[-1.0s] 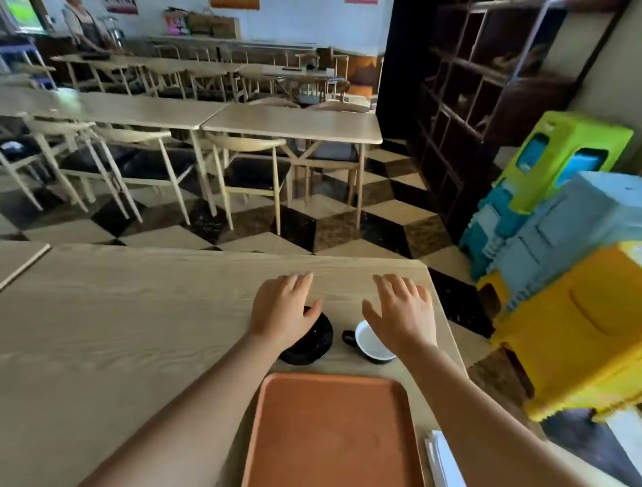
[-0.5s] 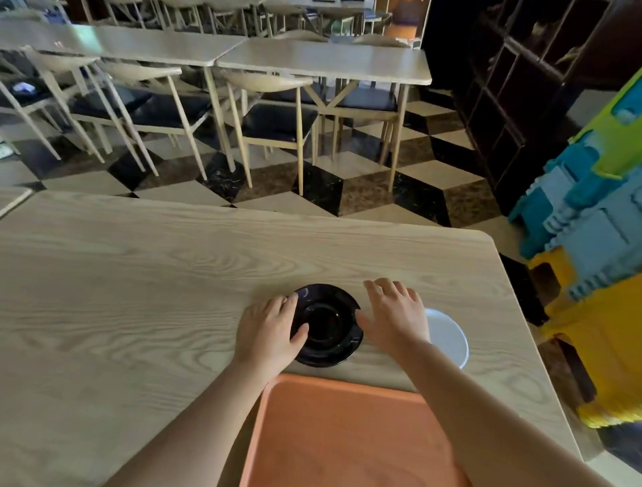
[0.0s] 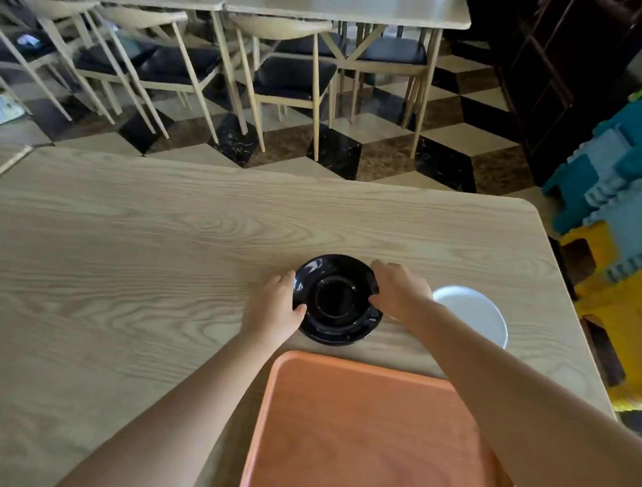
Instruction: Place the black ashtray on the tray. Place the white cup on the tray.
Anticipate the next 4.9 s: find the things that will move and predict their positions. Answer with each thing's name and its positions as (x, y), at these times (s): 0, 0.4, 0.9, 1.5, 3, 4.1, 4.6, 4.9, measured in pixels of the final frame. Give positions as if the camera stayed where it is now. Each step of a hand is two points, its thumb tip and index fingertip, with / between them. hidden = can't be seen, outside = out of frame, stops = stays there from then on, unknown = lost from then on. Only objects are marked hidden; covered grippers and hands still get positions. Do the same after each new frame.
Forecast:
black saucer-shaped ashtray: (337, 299) (323, 304) (321, 418) stops
white cup with black handle: (468, 320) (468, 320) (468, 320) (468, 320) (466, 343) (470, 418) stops
left hand: (301, 301)/(296, 282) (268, 315)/(278, 273) (262, 411)/(286, 382) (264, 413)/(283, 389) (426, 375)/(422, 349) (437, 447)/(423, 411) outside outside
right hand: (378, 291)/(376, 275) (376, 294)/(357, 273) (381, 430)/(366, 391) (380, 433)/(367, 401) (496, 392)/(502, 380) (516, 471)/(506, 456) outside outside

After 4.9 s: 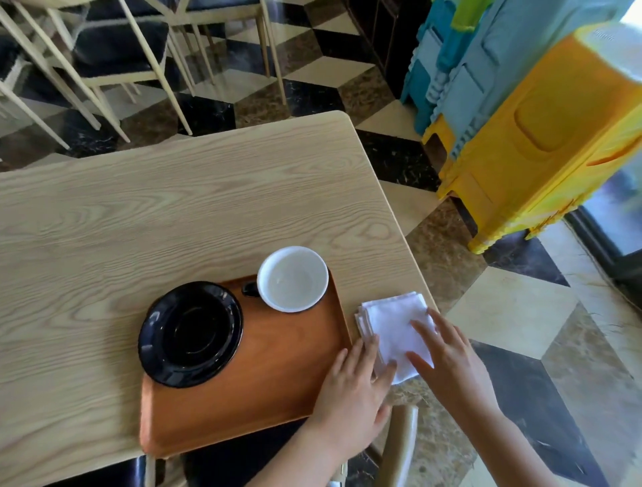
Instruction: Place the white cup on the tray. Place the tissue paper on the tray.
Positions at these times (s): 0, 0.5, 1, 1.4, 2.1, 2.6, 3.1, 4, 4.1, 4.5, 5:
black saucer-shaped ashtray: (191, 333) (191, 333) (191, 333) (191, 333) (191, 333) (191, 333) (195, 334) (200, 361) (194, 363) stops
folded white tissue paper: (397, 337) (394, 334) (320, 352) (306, 368) stops
left hand: (384, 415)/(389, 370) (382, 400)/(387, 352) (294, 388)/(310, 364) (296, 405)/(302, 391) (294, 410)/(295, 369) (235, 397)/(235, 355) (171, 417)/(173, 383) (166, 451)/(171, 405) (168, 419)/(170, 373) (267, 310)/(266, 282) (263, 320)/(263, 303)
right hand: (409, 368)/(414, 332) (417, 342)/(408, 318) (351, 354)/(344, 330) (338, 372)/(327, 349) (320, 387)/(325, 355) (269, 382)/(272, 353) (234, 382)/(233, 360) (238, 414)/(235, 390) (241, 395)/(237, 372) (301, 307)/(311, 281) (318, 318)/(315, 302)

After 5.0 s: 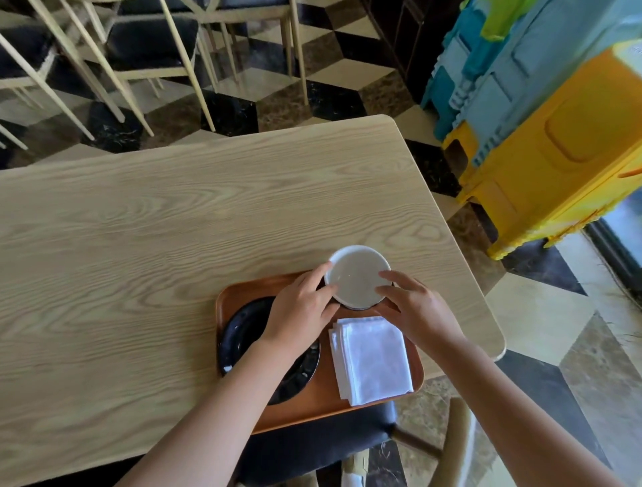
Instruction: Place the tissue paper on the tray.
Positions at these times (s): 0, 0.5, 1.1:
left hand: (331, 312)/(332, 296) (330, 325)/(328, 300) (376, 397)/(373, 362)
right hand: (382, 313)/(380, 297) (375, 322)/(374, 301) (388, 382)/(387, 346)

